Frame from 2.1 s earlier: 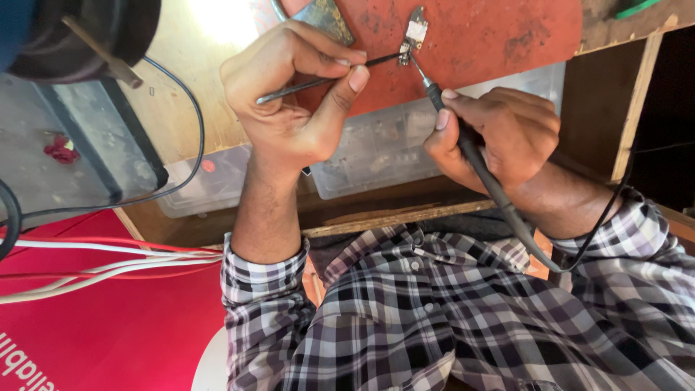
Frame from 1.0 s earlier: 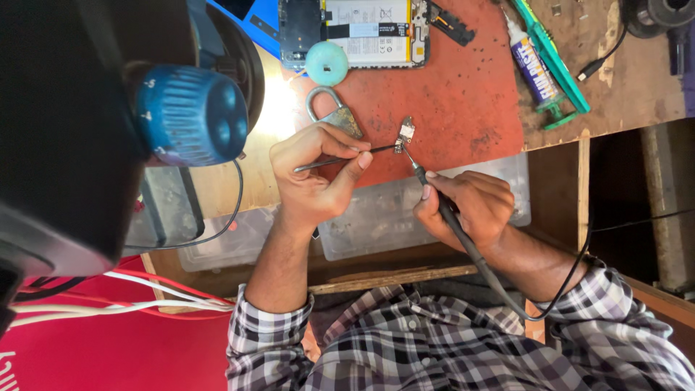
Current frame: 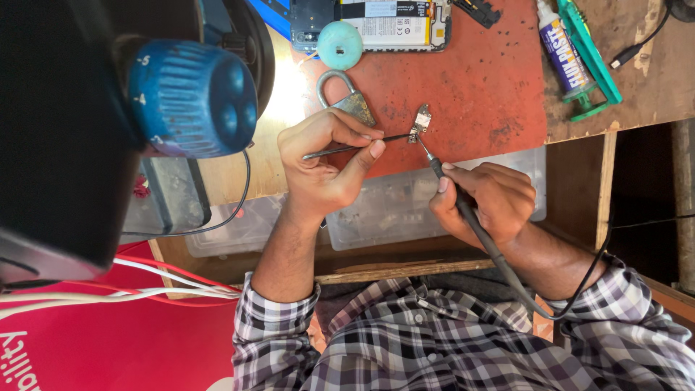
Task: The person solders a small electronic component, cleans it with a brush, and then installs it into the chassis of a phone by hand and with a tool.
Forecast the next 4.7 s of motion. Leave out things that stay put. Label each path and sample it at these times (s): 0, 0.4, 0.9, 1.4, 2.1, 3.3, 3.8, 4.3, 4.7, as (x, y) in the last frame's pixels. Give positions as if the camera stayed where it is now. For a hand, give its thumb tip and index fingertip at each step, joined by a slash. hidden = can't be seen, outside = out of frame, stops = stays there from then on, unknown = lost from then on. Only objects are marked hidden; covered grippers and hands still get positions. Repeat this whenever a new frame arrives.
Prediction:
soldering iron: (465, 207) (464, 207) (464, 207) (466, 206) (465, 207) (466, 207) (553, 196) hidden hidden
black tweezers: (354, 147) (354, 147) (354, 147) (355, 146) (356, 146) (357, 146) (347, 144) (274, 118) hidden
left hand: (378, 140)/(360, 145) (378, 140)/(360, 145) (378, 140)/(360, 145) (379, 141)/(361, 145) (379, 139)/(361, 144) (380, 140)/(362, 144) (371, 136)/(353, 139) (270, 110)/(277, 77) (262, 95)/(266, 60)
right hand: (443, 175)/(452, 169) (443, 175)/(452, 169) (443, 175)/(451, 169) (443, 174)/(453, 166) (444, 174)/(453, 168) (445, 175)/(454, 169) (560, 134)/(565, 138) outside outside

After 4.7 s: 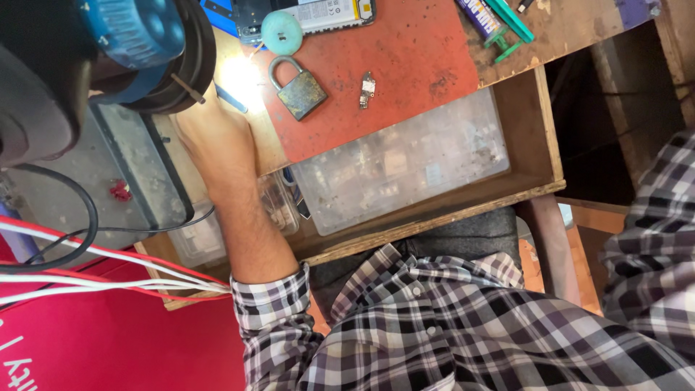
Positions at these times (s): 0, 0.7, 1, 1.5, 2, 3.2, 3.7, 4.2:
small circuit board: (367, 89) (367, 89) (359, 91) (360, 89) (361, 88) (372, 98) (355, 87) (366, 109)
plastic squeeze bottle with needle tip: hidden hidden hidden (443, 89) (452, 89) (452, 103) (479, 89) (454, 108)
left hand: (213, 102)/(209, 70) (373, 119)/(351, 94) (365, 110)/(347, 95) (335, 119)/(341, 92) (356, 108)/(347, 94) (355, 111)/(353, 99) (351, 97)/(336, 100) (337, 120)/(347, 103)
right hand: outside/(601, 2) (492, 28)/(510, 25) unknown

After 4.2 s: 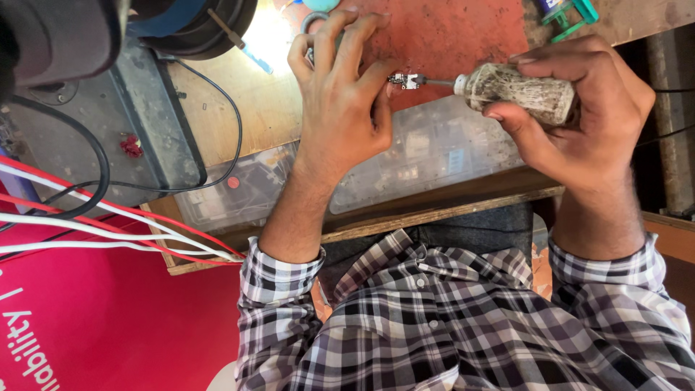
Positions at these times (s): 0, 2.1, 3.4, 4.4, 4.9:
small circuit board: (407, 80) (411, 52) (406, 44) (416, 48) (409, 52)
green toothbrush: (585, 9) hidden (439, 81) (443, 93) (441, 67)
left hand: (375, 89)/(391, 71) (411, 87)/(406, 71) (401, 83)/(404, 63) (395, 91)/(401, 66) (397, 90)/(395, 77)
right hand: (487, 114)/(532, 70) (607, 1)/(612, 5) (466, 130)/(454, 67) (464, 140)/(449, 76) (462, 142)/(457, 72)

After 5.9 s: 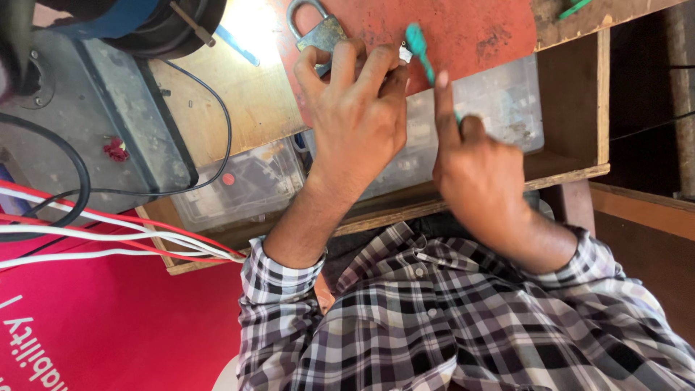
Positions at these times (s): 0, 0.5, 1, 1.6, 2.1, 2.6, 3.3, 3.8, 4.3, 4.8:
small circuit board: (405, 51) (407, 48) (403, 51) (395, 41) (399, 40) (395, 32) (396, 45) (396, 41) (395, 43) (399, 51)
green toothbrush: (435, 85) (439, 101) (455, 123) (450, 86) (422, 56) (422, 92) (417, 58) (473, 95) (488, 85) (443, 85)
left hand: (398, 85)/(398, 71) (397, 86)/(396, 75) (406, 87)/(395, 74) (393, 61)/(386, 51) (398, 66)/(393, 51) (396, 70)/(392, 55) (403, 67)/(392, 56) (402, 62)/(385, 58) (408, 48)/(385, 51) (393, 57)/(387, 56)
right hand: (458, 140)/(450, 74) (457, 150)/(445, 84) (471, 165)/(464, 118) (459, 121)/(460, 69) (439, 123)/(435, 52) (440, 142)/(435, 74) (437, 115)/(426, 44) (480, 130)/(479, 77) (494, 123)/(496, 70) (457, 131)/(455, 71)

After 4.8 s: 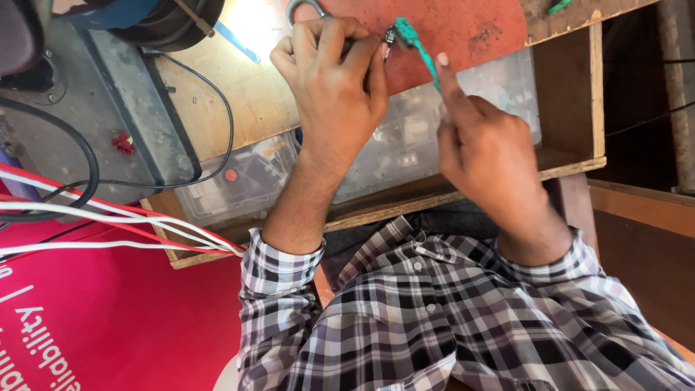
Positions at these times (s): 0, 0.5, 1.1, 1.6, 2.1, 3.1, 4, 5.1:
small circuit board: (388, 40) (383, 41) (386, 47) (387, 39) (385, 50) (396, 57) (402, 49) (432, 118)
green toothbrush: (433, 74) (410, 81) (408, 70) (416, 64) (410, 68) (475, 72) outside outside
left hand: (382, 47)/(376, 45) (380, 58)/(379, 57) (385, 59)/(383, 53) (378, 60)/(383, 53) (379, 70)/(380, 65) (380, 70)/(374, 66) (394, 59)/(396, 35) (412, 154)/(413, 115)
right hand: (449, 120)/(444, 59) (436, 129)/(423, 61) (440, 124)/(423, 56) (441, 120)/(427, 53) (443, 127)/(428, 56) (505, 126)/(495, 68) (419, 51)/(411, 50) (467, 118)/(443, 104)

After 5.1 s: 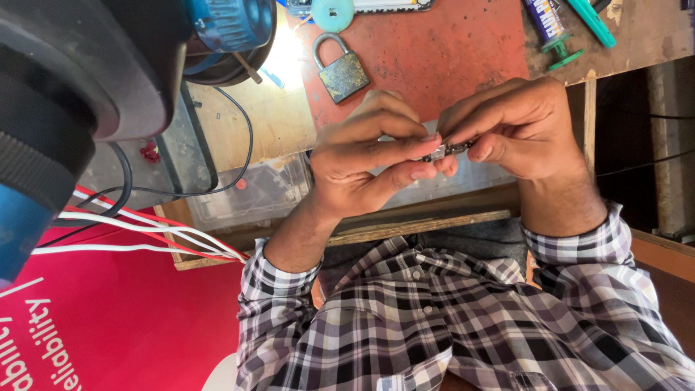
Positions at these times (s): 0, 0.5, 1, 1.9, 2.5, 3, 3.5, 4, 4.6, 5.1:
small circuit board: (447, 150) (452, 167) (418, 97) (293, 49) (263, 62) (262, 73) (286, 60) (380, 56) (385, 60) (383, 63)
black tweezers: hidden hidden hidden hidden hidden (317, 41) (461, 24) (476, 87) (466, 98) (474, 81)
left hand: (428, 180)/(433, 147) (431, 202)/(438, 167) (414, 119)/(420, 82) (278, 43)/(281, 26) (238, 58)/(216, 35) (243, 75)/(241, 44) (285, 55)/(289, 52) (372, 71)/(366, 25) (374, 75)/(370, 31) (384, 78)/(378, 44)
right hand: (478, 153)/(456, 138) (488, 169)/(463, 155) (442, 94)/(433, 113) (500, 27)/(502, 19) (277, 75)/(286, 63) (316, 54)/(321, 40) (483, 2)/(497, 7) (451, 82)/(477, 62) (431, 89)/(459, 78) (448, 80)/(463, 64)

